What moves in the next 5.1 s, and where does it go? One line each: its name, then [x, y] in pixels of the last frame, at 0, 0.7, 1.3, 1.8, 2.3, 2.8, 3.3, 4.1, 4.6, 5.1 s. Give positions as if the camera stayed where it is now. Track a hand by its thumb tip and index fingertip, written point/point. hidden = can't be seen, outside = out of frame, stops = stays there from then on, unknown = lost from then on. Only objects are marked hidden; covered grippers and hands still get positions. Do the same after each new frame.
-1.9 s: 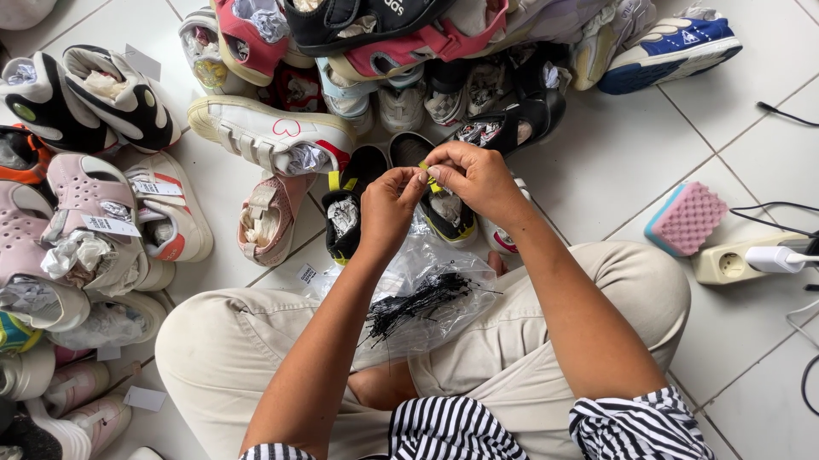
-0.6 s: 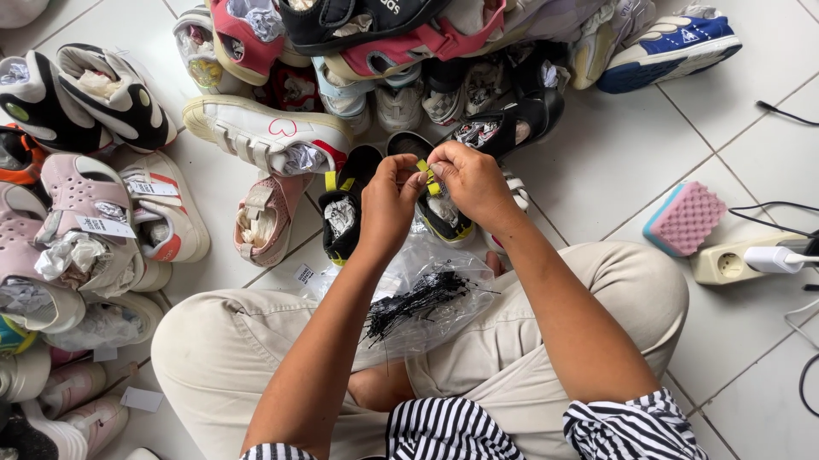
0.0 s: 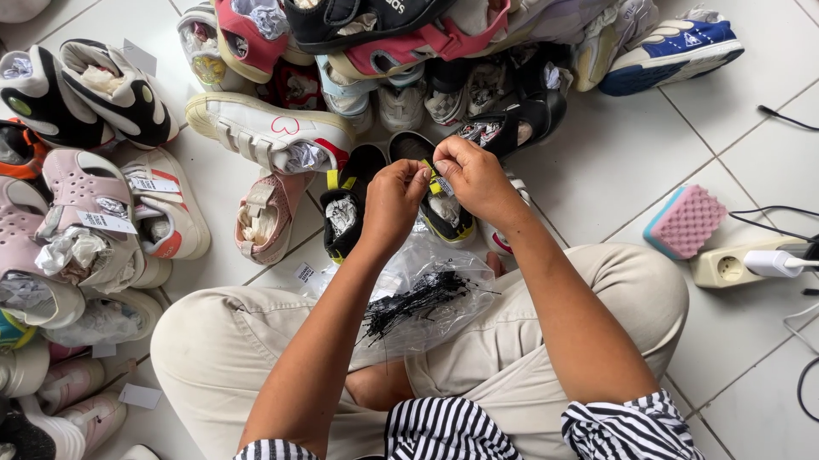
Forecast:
black and yellow shoe: [347, 204] [347, 204] [347, 204] [349, 202] [340, 209] [107, 251] outside outside stops
black and yellow shoe: [438, 198] [438, 198] [438, 198] [426, 184] [421, 191] [324, 155] outside outside stops
clear plastic bag of black fasteners and tags: [411, 299] [411, 299] [411, 299] [411, 299] [411, 299] [411, 299] [411, 299] [391, 257] [361, 269] [374, 272]
left hand: [425, 169]/[427, 175] [429, 172]/[431, 178] [430, 171]/[435, 178] [328, 217]/[320, 199] [343, 250]/[328, 237] [150, 323]/[107, 315] outside [363, 285]/[342, 246] [300, 267]/[298, 246] [307, 267]/[307, 247]
right hand: [437, 159]/[435, 163] [435, 160]/[433, 170] [434, 158]/[431, 173] [460, 215]/[458, 206] [455, 229]/[462, 212] [373, 181]/[385, 158] outside [437, 235]/[443, 189] [349, 212]/[352, 214] [342, 244]/[356, 237]

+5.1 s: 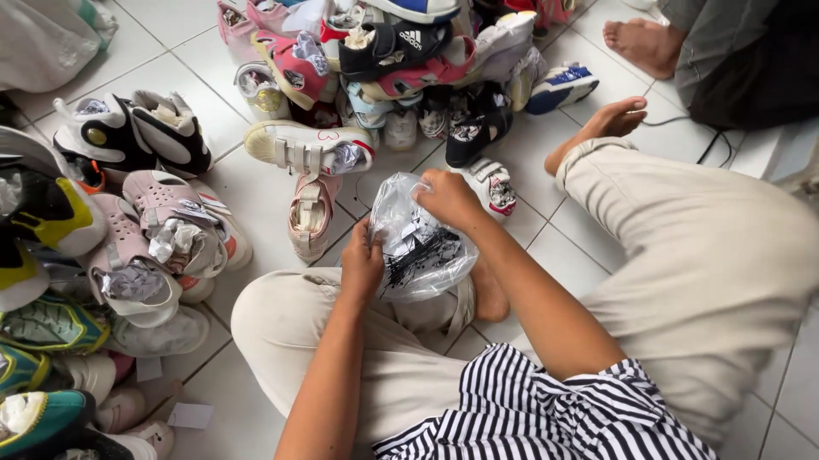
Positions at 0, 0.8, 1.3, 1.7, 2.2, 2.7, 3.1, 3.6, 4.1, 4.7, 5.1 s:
blue and white velcro sneaker: [412, 6] [412, 6] [412, 6] outside [387, 33] [350, 165] [354, 162] [359, 158] [352, 182] [356, 175] [356, 172]
blue and white velcro sneaker: [559, 89] [559, 89] [567, 83] [566, 76] [500, 72] [415, 192] [407, 197] [435, 181] [417, 154] [407, 157] [406, 156]
clear plastic bag of black fasteners and tags: [420, 240] [442, 260] [435, 260] stops
left hand: [375, 235]/[370, 222] [438, 211]/[422, 200] [439, 38]/outside [444, 27]/outside [398, 91]/[405, 62] [387, 215]/[390, 206] [369, 202]/[328, 178] [388, 185]/[332, 169] [380, 209]/[325, 193] [386, 204]/[331, 185] [390, 201]/[332, 182]
right hand: [417, 194]/[421, 194] [519, 110]/[520, 118] [536, 89]/[536, 91] [553, 79]/[574, 67] [489, 85]/[530, 63] [419, 238]/[425, 215] [404, 197]/[431, 166] [421, 207]/[438, 172] [408, 195]/[435, 149] [402, 155]/[416, 119] [397, 160]/[420, 130]

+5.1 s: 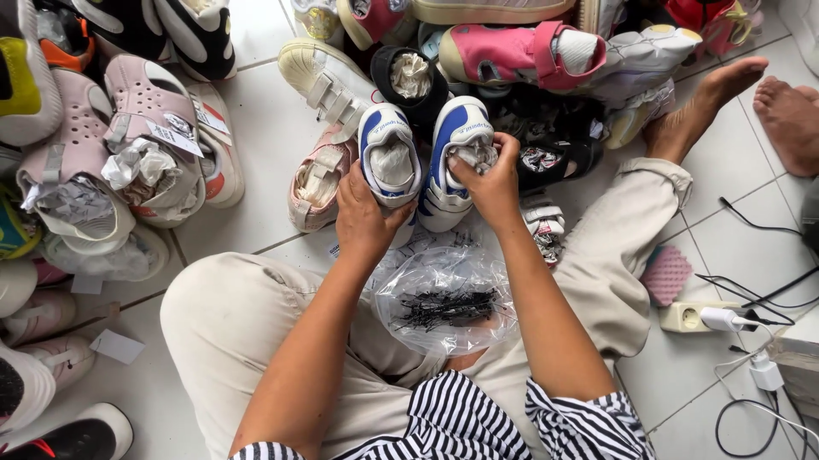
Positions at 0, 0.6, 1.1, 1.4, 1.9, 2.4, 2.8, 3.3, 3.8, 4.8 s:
white printed paper tag: hidden hidden hidden hidden hidden hidden hidden hidden [446, 300] [473, 311]
left hand: [414, 209]/[356, 161] [415, 209]/[355, 163] [415, 212]/[356, 162] [413, 218]/[353, 167] [420, 310]/[427, 280] [408, 278]/[412, 278] [402, 277]/[409, 269] [398, 277]/[405, 273] [434, 297]/[425, 292] [453, 312]/[445, 282]
right hand: [444, 164]/[488, 137] [454, 158]/[495, 131] [461, 166]/[488, 130] [476, 178]/[496, 142] [470, 314]/[464, 309] [449, 315]/[449, 303] [432, 290]/[426, 284] [435, 283]/[434, 288] [464, 301]/[459, 285] [487, 317]/[494, 320]

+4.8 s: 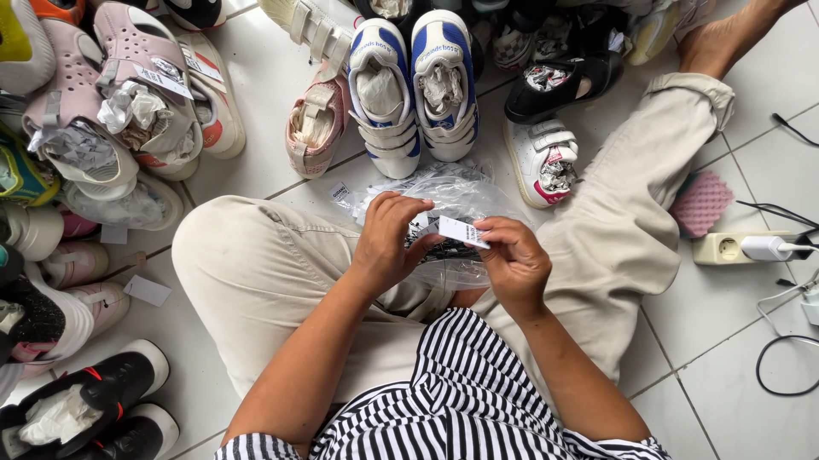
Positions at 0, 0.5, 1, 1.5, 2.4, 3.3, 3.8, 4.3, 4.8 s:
clear plastic bag of black fasteners and tags: [440, 222] [449, 223] [448, 223] [439, 223] [436, 221] [422, 231] [427, 234] [446, 229] [438, 229]
white printed paper tag: [462, 233] [501, 228] [476, 236] [457, 242] hidden [423, 220] [451, 220] [465, 206] [449, 210]
left hand: [443, 236]/[431, 204] [453, 232]/[445, 216] [434, 236]/[431, 202] [413, 211]/[407, 213] [398, 225]/[402, 205] [374, 229]/[389, 208] [386, 228]/[393, 204] [431, 235]/[432, 220] [420, 228]/[421, 223]
right hand: [476, 238]/[485, 241] [511, 235]/[523, 235] [494, 227]/[494, 219] [454, 253]/[452, 220] [450, 217]/[456, 213] [448, 229]/[436, 218] [459, 230]/[458, 222] [471, 215]/[465, 205] [470, 217]/[467, 203]

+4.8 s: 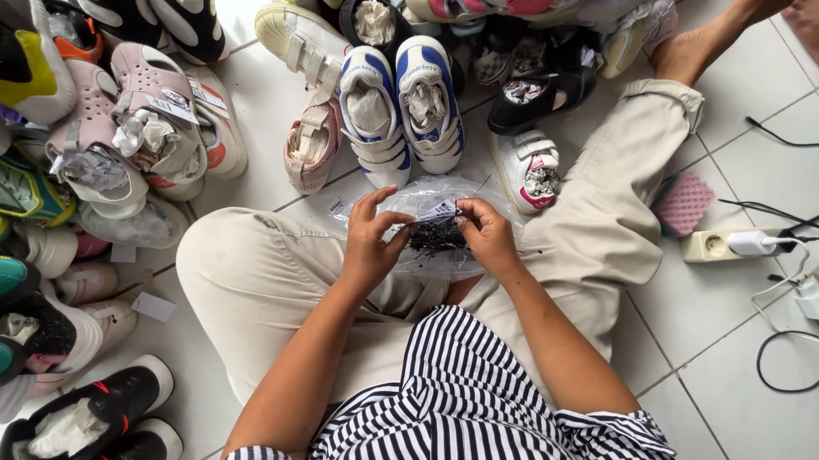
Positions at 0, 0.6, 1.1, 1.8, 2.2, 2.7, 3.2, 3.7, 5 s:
white printed paper tag: hidden hidden [434, 212] [427, 216] [423, 209] [400, 201] [382, 197] [392, 207] [389, 209]
white printed paper tag: [439, 211] [429, 215] [467, 220] [463, 213] [466, 204] [458, 231] [453, 243] hidden [424, 285]
left hand: [411, 227]/[412, 222] [410, 219]/[413, 218] [420, 225]/[417, 234] [417, 223]/[421, 205] [406, 221]/[409, 203] [402, 212]/[397, 202] [390, 200]/[380, 202] [398, 210]/[392, 211] [395, 208]/[389, 210]
right hand: [459, 216]/[455, 203] [446, 221]/[441, 208] [490, 197]/[487, 198] [485, 197]/[484, 195] [482, 203]/[483, 202] [484, 218]/[487, 226] [464, 240]/[455, 220] [423, 222]/[433, 216] [424, 255]/[419, 237]

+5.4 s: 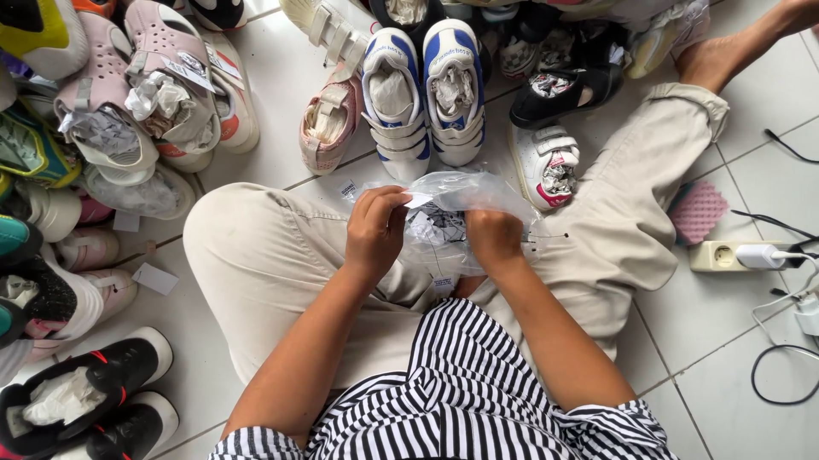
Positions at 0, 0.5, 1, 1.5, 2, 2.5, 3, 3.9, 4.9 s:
white printed paper tag: [416, 199] [422, 197] [418, 193] [421, 197] [428, 217] [432, 217] [450, 227] [440, 219] [379, 182]
left hand: [406, 198]/[408, 200] [416, 202]/[416, 200] [415, 196]/[413, 197] [414, 199]/[415, 198] [429, 215]/[426, 216] [435, 221]/[439, 219] [451, 229]/[447, 229] [438, 227]/[434, 231] [383, 190]/[387, 192]
right hand: [471, 213]/[478, 226] [453, 239]/[445, 222] [468, 245]/[474, 243] [456, 237]/[452, 225] [440, 232]/[449, 233] [475, 217]/[471, 224] [480, 208]/[473, 203] [507, 202]/[505, 204] [471, 216]/[475, 213]

